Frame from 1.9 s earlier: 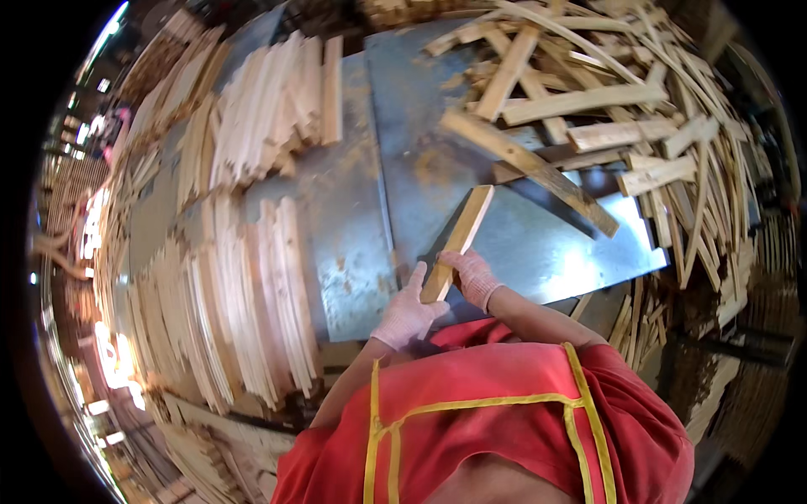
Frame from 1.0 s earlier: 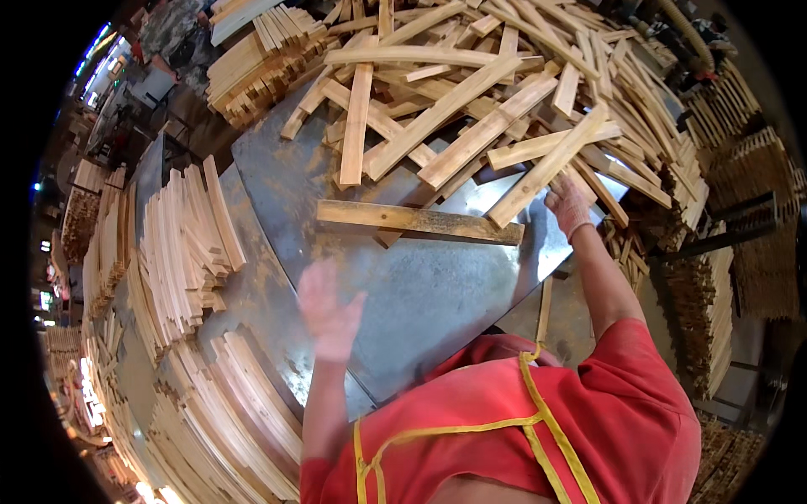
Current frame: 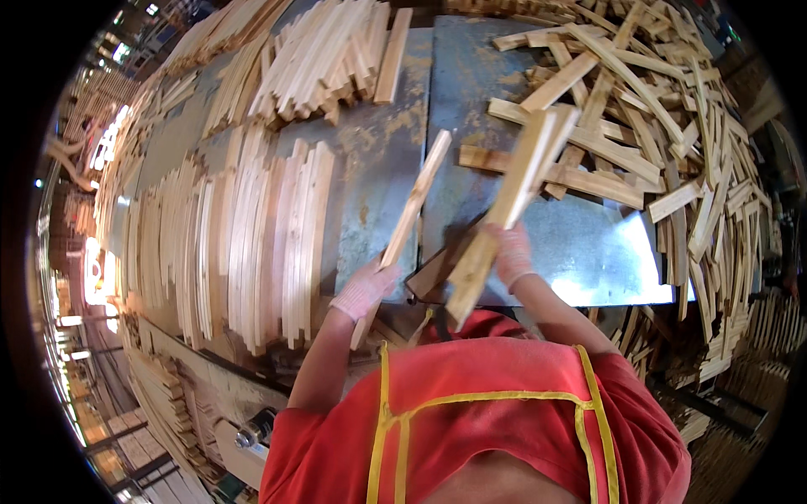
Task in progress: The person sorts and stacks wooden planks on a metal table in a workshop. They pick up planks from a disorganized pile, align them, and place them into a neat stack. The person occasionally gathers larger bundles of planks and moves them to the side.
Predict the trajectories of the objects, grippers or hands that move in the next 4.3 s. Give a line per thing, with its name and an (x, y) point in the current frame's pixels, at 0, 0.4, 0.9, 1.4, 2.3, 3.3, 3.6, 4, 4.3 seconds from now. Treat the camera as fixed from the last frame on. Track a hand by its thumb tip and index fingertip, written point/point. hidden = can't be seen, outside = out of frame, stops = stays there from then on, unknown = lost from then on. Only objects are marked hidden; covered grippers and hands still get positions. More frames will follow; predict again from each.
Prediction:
dark-stained wooden plank: (403, 233) (377, 205) hidden hidden hidden hidden hidden hidden hidden
pair of pale wooden planks: (511, 208) (388, 202) hidden hidden hidden hidden hidden hidden hidden
dark brown wooden plank: (456, 252) (456, 252) (522, 175) (375, 207) hidden hidden hidden hidden hidden
tan wooden plank: (551, 175) (551, 175) (551, 175) (518, 171) hidden hidden hidden hidden hidden
golden wooden plank: hidden hidden hidden hidden (577, 136) (550, 125) (492, 202) (446, 205) hidden
pale wooden plank: hidden hidden hidden hidden (677, 202) (594, 121) (506, 214) (451, 213) hidden
left hand: (401, 273)/(397, 263) (385, 264)/(355, 237) (461, 267)/(448, 232) (410, 274)/(393, 253) (365, 242)/(345, 212) (507, 206)/(500, 173) (440, 309)/(439, 281) (415, 275)/(394, 238) (390, 256)/(371, 220)
right hand: (487, 223)/(496, 217) (439, 265)/(437, 249) (565, 166)/(578, 131) (534, 219)/(537, 180) (623, 191)/(624, 186) (580, 174)/(582, 159) (463, 293)/(465, 288) (446, 319)/(439, 309) (660, 242)/(664, 243)

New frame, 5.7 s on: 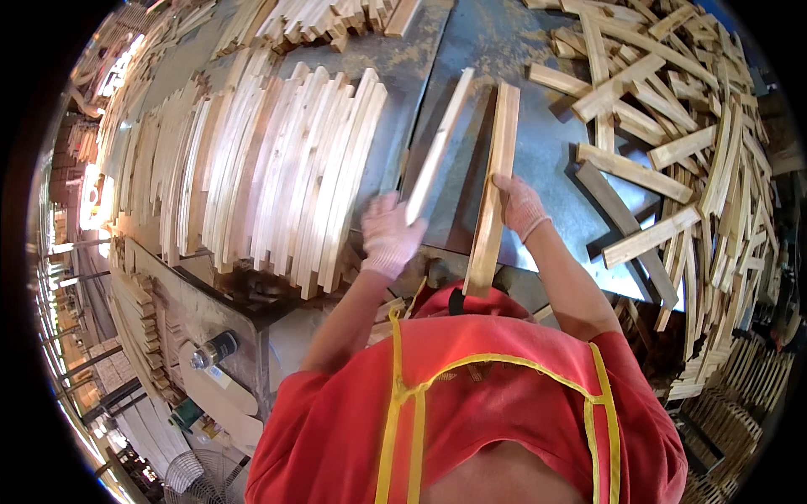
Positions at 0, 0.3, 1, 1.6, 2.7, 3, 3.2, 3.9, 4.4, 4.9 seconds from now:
pale wooden plank: (439, 147) (374, 151) hidden hidden hidden hidden hidden hidden hidden hidden
light wooden plank: (652, 236) (652, 236) (634, 229) (539, 181) hidden hidden hidden hidden hidden hidden
light wooden plank: (618, 87) (618, 87) (618, 87) (618, 87) (618, 87) (618, 87) (617, 84) (434, 169) (381, 150) hidden
pale wooden plank: hidden hidden hidden hidden (696, 162) (698, 157) (683, 149) (446, 172) (399, 157) hidden
left hand: (422, 223)/(406, 206) (410, 222)/(381, 183) (388, 182)/(368, 141) (523, 237)/(514, 195) (448, 154)/(432, 111) (566, 113)/(558, 73) (579, 154)/(567, 123) (451, 274)/(419, 241) (400, 218)/(375, 178) (623, 107)/(614, 68)
right hand: (493, 176)/(488, 171) (477, 187)/(473, 179) (661, 216)/(661, 218) (620, 261)/(630, 230) (695, 185)/(701, 201) (696, 148)/(705, 170) (685, 135)/(688, 151) (434, 212)/(442, 196) (548, 170)/(537, 161) (661, 152)/(654, 151)

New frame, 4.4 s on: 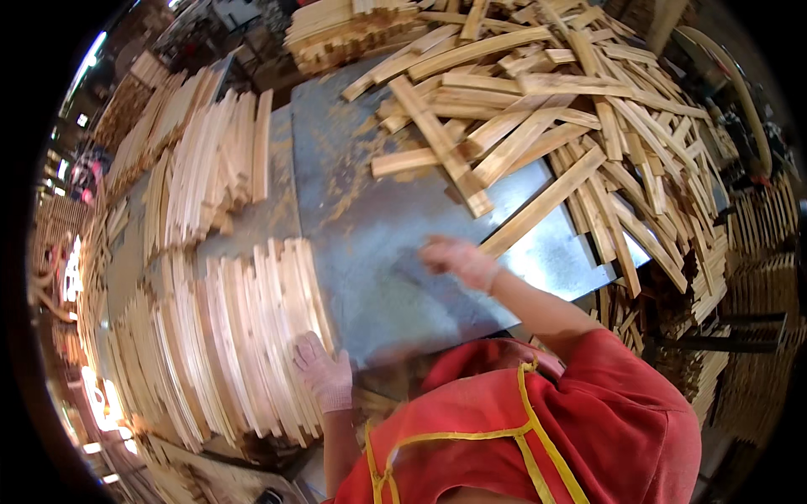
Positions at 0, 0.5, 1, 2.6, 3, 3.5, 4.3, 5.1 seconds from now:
long golden wooden plank: (542, 204) (542, 204) (542, 204) (542, 204) (542, 204) (542, 204) (542, 204) (528, 229)
tan wooden plank: (502, 126) (502, 126) (460, 164) hidden hidden hidden hidden hidden
light wooden plank: (520, 141) (520, 141) (486, 205) (419, 209) (400, 229) (336, 312) hidden hidden
pair of tan wooden planks: hidden hidden hidden (435, 109) (454, 145) (452, 241) hidden hidden
pale wooden plank: hidden hidden hidden hidden hidden hidden (510, 135) (353, 286)
left hand: (341, 354)/(305, 333) (471, 140)/(443, 109) (483, 290)/(453, 259) (461, 286)/(428, 258) (428, 288)/(411, 270) (361, 385)/(332, 372) (441, 329)/(419, 296) (371, 356)/(345, 343)
right hand: (427, 254)/(420, 248) (535, 147)/(529, 151) (485, 249)/(476, 245) (450, 140)/(466, 121) (464, 171)/(462, 137) (450, 285)/(446, 278) (504, 150)/(498, 132) (531, 232)/(521, 216)

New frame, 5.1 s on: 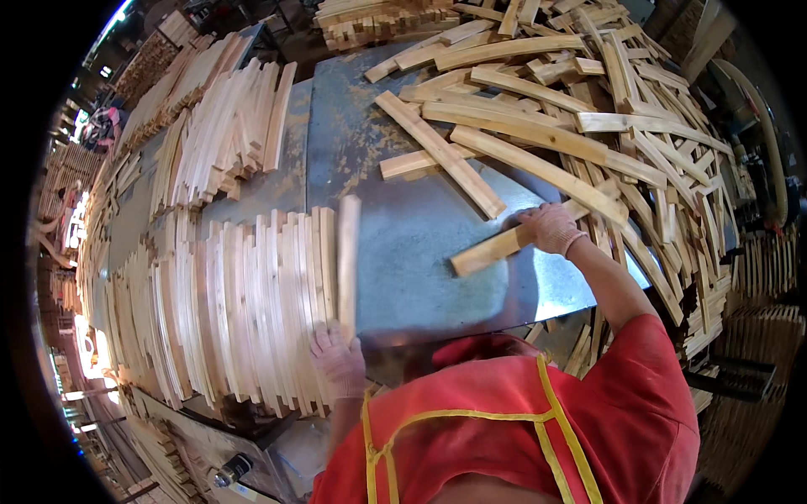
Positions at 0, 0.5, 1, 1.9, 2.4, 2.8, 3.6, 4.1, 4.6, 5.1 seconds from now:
long golden wooden plank: (530, 233) (481, 221) (449, 235) (350, 294) hidden hidden hidden hidden hidden hidden
thin tan wooden plank: hidden (388, 209) (344, 289) hidden hidden hidden hidden hidden hidden hidden
tan wooden plank: (441, 154) (441, 154) (441, 154) (441, 154) (400, 181) hidden hidden hidden hidden hidden
pale wooden plank: hidden hidden hidden (407, 236) (357, 287) hidden hidden hidden hidden hidden
light tan wooden plank: (435, 156) (435, 156) (435, 156) (435, 156) (435, 156) (435, 156) (435, 156) (435, 156) (435, 156) (435, 175)
long golden wooden plank: hidden hidden hidden hidden hidden hidden (367, 240) (352, 303) (318, 283) (261, 302)
pale knotty wooden plank: hidden hidden hidden hidden hidden (396, 223) (396, 223) (431, 199) (430, 249) (354, 287)
left hand: (357, 338)/(333, 322) (410, 292)/(384, 271) (426, 290)/(391, 267) (423, 317)/(391, 291) (367, 340)/(335, 325) (358, 412)/(358, 413) (363, 416)/(363, 411) (342, 406)/(359, 400) (343, 356)/(344, 336) (312, 367)/(278, 357)
right hand: (533, 237)/(525, 219) (415, 219)/(426, 191) (443, 221)/(447, 221) (408, 200)/(408, 207) (403, 227)/(413, 194) (389, 323)/(384, 299) (353, 279)/(351, 259) (442, 206)/(418, 176) (413, 241)/(428, 231) (399, 210)/(392, 191)

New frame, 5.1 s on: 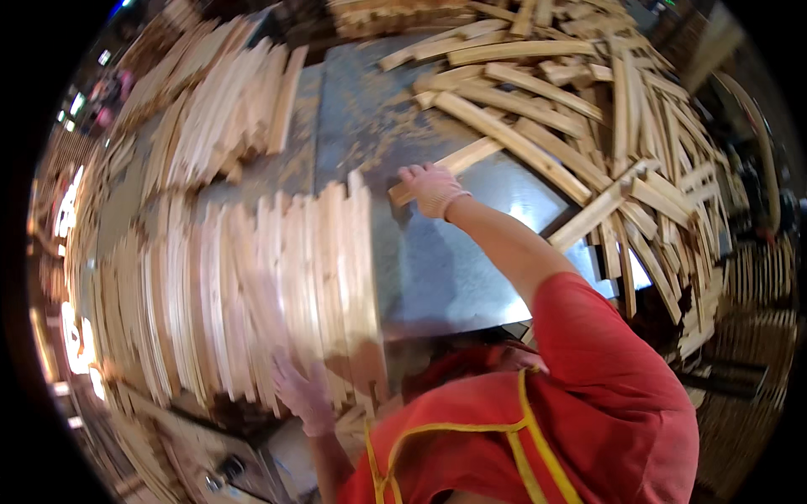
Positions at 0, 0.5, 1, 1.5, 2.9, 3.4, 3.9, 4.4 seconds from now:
light tan wooden plank: (448, 168) (454, 233) (397, 236) (360, 256) hidden hidden hidden hidden
long pale wooden plank: (514, 142) (505, 143) (434, 247) (379, 249) hidden hidden hidden hidden
pair of pale wooden planks: hidden hidden hidden hidden (643, 223) (480, 221) (403, 237) hidden
left hand: (316, 361)/(278, 350) (440, 308)/(418, 278) (425, 291)/(409, 287) (404, 344)/(388, 322) (401, 315)/(378, 284) (481, 288)/(454, 249) (446, 276)/(426, 240) (617, 143)/(598, 130)
right hand: (412, 200)/(405, 181) (513, 177)/(509, 165) (449, 288)/(449, 262) (507, 278)/(481, 242) (615, 235)/(611, 208) (483, 208)/(486, 204) (640, 165)/(650, 160) (624, 164)/(629, 161)

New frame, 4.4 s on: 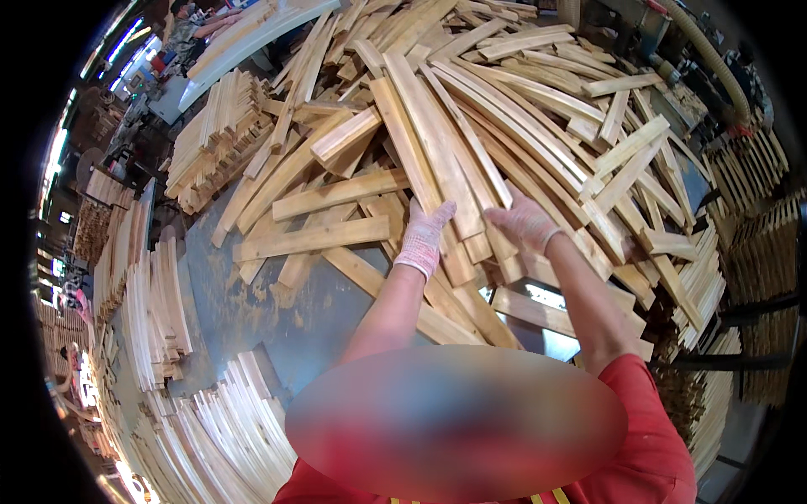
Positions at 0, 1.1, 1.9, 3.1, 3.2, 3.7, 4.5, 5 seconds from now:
bundle of wooden planks: (444, 164) (322, 418) (289, 436) (289, 436) (289, 436) hidden hidden hidden
long tan wooden plank: hidden (491, 319) (491, 319) (341, 409) (333, 417) (331, 411) hidden hidden
long golden wooden plank: hidden hidden hidden (445, 308) (445, 308) (449, 286) (389, 389) (338, 409)
pair of golden wooden planks: hidden hidden hidden hidden hidden hidden (431, 385) (346, 404)
left hand: (450, 206)/(431, 191) (360, 454)/(339, 431) (365, 449)/(326, 429) (350, 443)/(319, 431) (352, 450)/(322, 439) (430, 373)/(398, 348) (428, 473)/(415, 453) (390, 443)/(352, 433)
right hand: (491, 212)/(508, 191) (361, 442)/(365, 404) (352, 431)/(344, 404) (366, 438)/(367, 416) (355, 437)/(354, 415) (453, 300)/(474, 270) (439, 433)/(438, 418) (381, 415)/(373, 395)

